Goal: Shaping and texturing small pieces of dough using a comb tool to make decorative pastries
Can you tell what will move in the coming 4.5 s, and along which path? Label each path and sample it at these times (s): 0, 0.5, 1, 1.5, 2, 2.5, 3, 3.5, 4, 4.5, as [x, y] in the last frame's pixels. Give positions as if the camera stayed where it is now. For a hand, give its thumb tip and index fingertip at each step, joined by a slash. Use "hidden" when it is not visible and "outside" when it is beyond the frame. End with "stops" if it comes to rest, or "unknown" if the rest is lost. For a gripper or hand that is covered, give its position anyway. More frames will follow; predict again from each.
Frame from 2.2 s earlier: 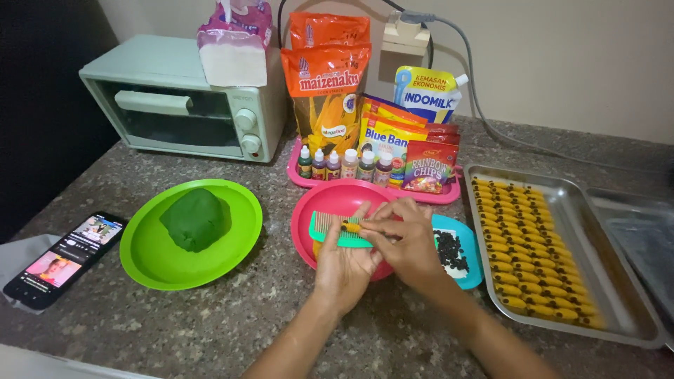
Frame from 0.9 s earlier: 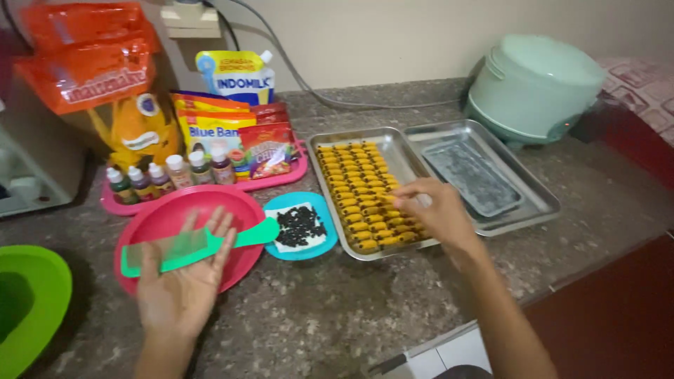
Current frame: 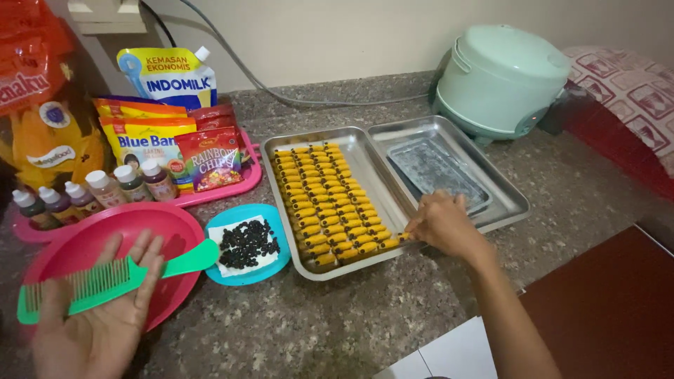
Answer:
green plastic comb: [121, 279] [121, 280] [111, 278] [54, 281] [47, 281] [48, 278] [54, 274] [53, 275] [51, 271] [58, 274]
small yellow dough piece: hidden hidden hidden hidden hidden hidden hidden hidden [91, 304] [35, 326]
left hand: [59, 262]/[119, 235] [62, 260]/[120, 235] [50, 260]/[107, 236] outside/[43, 237] outside/[12, 244] outside/[15, 245] outside/[26, 239] outside/[24, 239] outside/[17, 240] outside/[23, 240]
right hand: [414, 236]/[408, 235] [411, 239]/[408, 236] [415, 221]/[410, 218] [305, 244]/[290, 245] [143, 299]/[133, 295] [108, 367]/[106, 324] [129, 362]/[119, 328] [124, 368]/[124, 337] [109, 327]/[97, 306] [94, 339]/[30, 341]

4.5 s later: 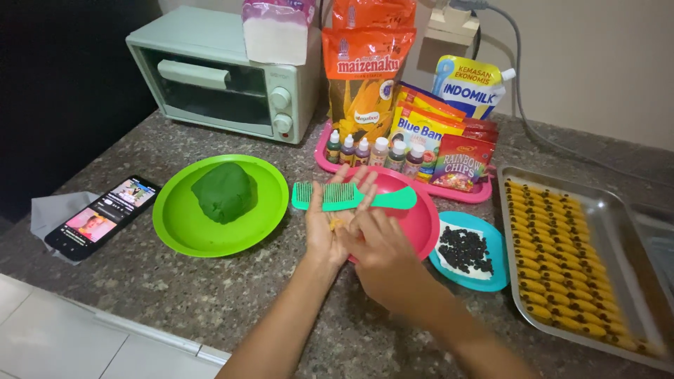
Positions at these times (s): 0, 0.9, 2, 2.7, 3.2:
green plastic comb: [354, 197] [366, 203] [388, 199] [372, 182] [370, 182]
small yellow dough piece: [337, 223] hidden hidden [351, 204] [349, 202]
left hand: [315, 181]/[346, 165] [320, 180]/[359, 163] [345, 163]/[385, 150] [316, 161]/[368, 144] [313, 161]/[364, 145]
right hand: [365, 253]/[341, 232] [333, 176]/[319, 136] [365, 169]/[360, 133] [382, 228]/[374, 225] [380, 238]/[376, 242]

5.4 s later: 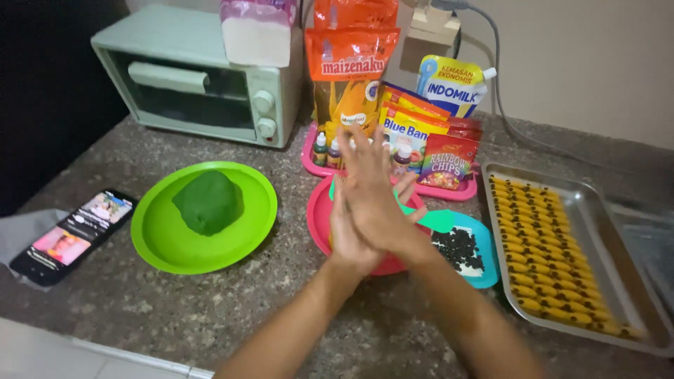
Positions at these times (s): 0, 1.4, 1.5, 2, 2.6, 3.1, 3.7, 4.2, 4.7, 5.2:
green plastic comb: [390, 207] [404, 211] [402, 207] [415, 218] [425, 232] [426, 231] [391, 207] [395, 212] [411, 220] [402, 210]
small yellow dough piece: hidden [380, 233] [383, 233] [397, 228] [414, 224] [398, 208] [382, 193] [384, 210] [402, 210] [394, 202]
left hand: [342, 176]/[370, 152] [344, 177]/[385, 181] [340, 175]/[373, 191] [364, 182]/[421, 173] [403, 200]/[446, 193] [407, 201]/[447, 192] [363, 186]/[384, 181] [370, 185]/[403, 185] [391, 193]/[424, 187] [378, 187]/[408, 175]
right hand: [357, 160]/[346, 121] [384, 185]/[373, 139] [363, 204]/[357, 156] [377, 184]/[384, 137] [426, 155]/[430, 118] [422, 155]/[423, 126] [379, 204]/[380, 187] [379, 183]/[379, 174] [409, 161]/[400, 163] [402, 214]/[405, 196]

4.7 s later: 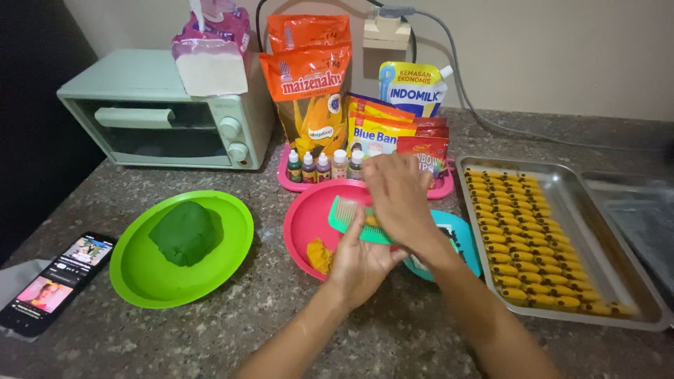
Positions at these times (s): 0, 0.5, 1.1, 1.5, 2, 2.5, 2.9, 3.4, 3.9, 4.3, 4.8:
green plastic comb: [383, 228] [375, 220] [378, 222] [376, 217] [351, 211] [353, 212] [356, 212] [363, 216] [364, 219] [364, 222] [370, 221]
small yellow dough piece: [372, 220] [364, 213] [368, 216] [361, 213] [333, 207] [336, 208] [337, 208] [344, 209] [350, 212] [355, 212] [359, 214]
left hand: [360, 204]/[392, 194] [347, 200]/[377, 184] [350, 201]/[380, 189] [343, 202]/[375, 188] [312, 195]/[341, 177] [319, 197]/[348, 177] [319, 197]/[349, 178] [327, 198]/[355, 181] [337, 196]/[363, 188] [344, 199]/[367, 196] [346, 204]/[371, 193]
right hand: [369, 172]/[364, 174] [372, 224]/[371, 206] [370, 228]/[373, 207] [391, 213]/[389, 198] [451, 235]/[447, 238] [459, 262]/[463, 262] [451, 250]/[456, 250] [450, 231]/[454, 231] [348, 221]/[351, 216] [350, 223]/[355, 216] [358, 216]/[355, 208]

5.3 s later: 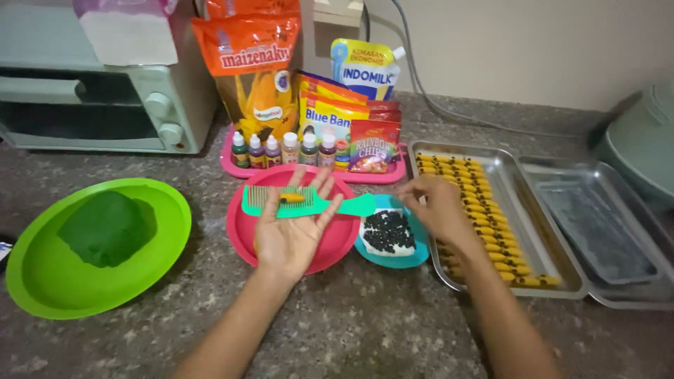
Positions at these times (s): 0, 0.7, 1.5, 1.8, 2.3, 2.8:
green plastic comb: [309, 202] [310, 202] [319, 205] stops
small yellow dough piece: [292, 197] [293, 197] [308, 200] [311, 202] [309, 201] hidden
dark chocolate chip: [283, 199] [283, 200] [304, 201] [308, 205] hidden hidden
left hand: [272, 185]/[302, 165] [274, 185]/[305, 165] [298, 191]/[321, 181] [298, 188]/[325, 181] [296, 185]/[324, 179] [291, 185]/[322, 180]
right hand: [400, 196]/[397, 195] [398, 228]/[397, 228] [308, 193]/[304, 188] [312, 197]/[306, 194] [307, 208]/[301, 198] [302, 208]/[298, 195]

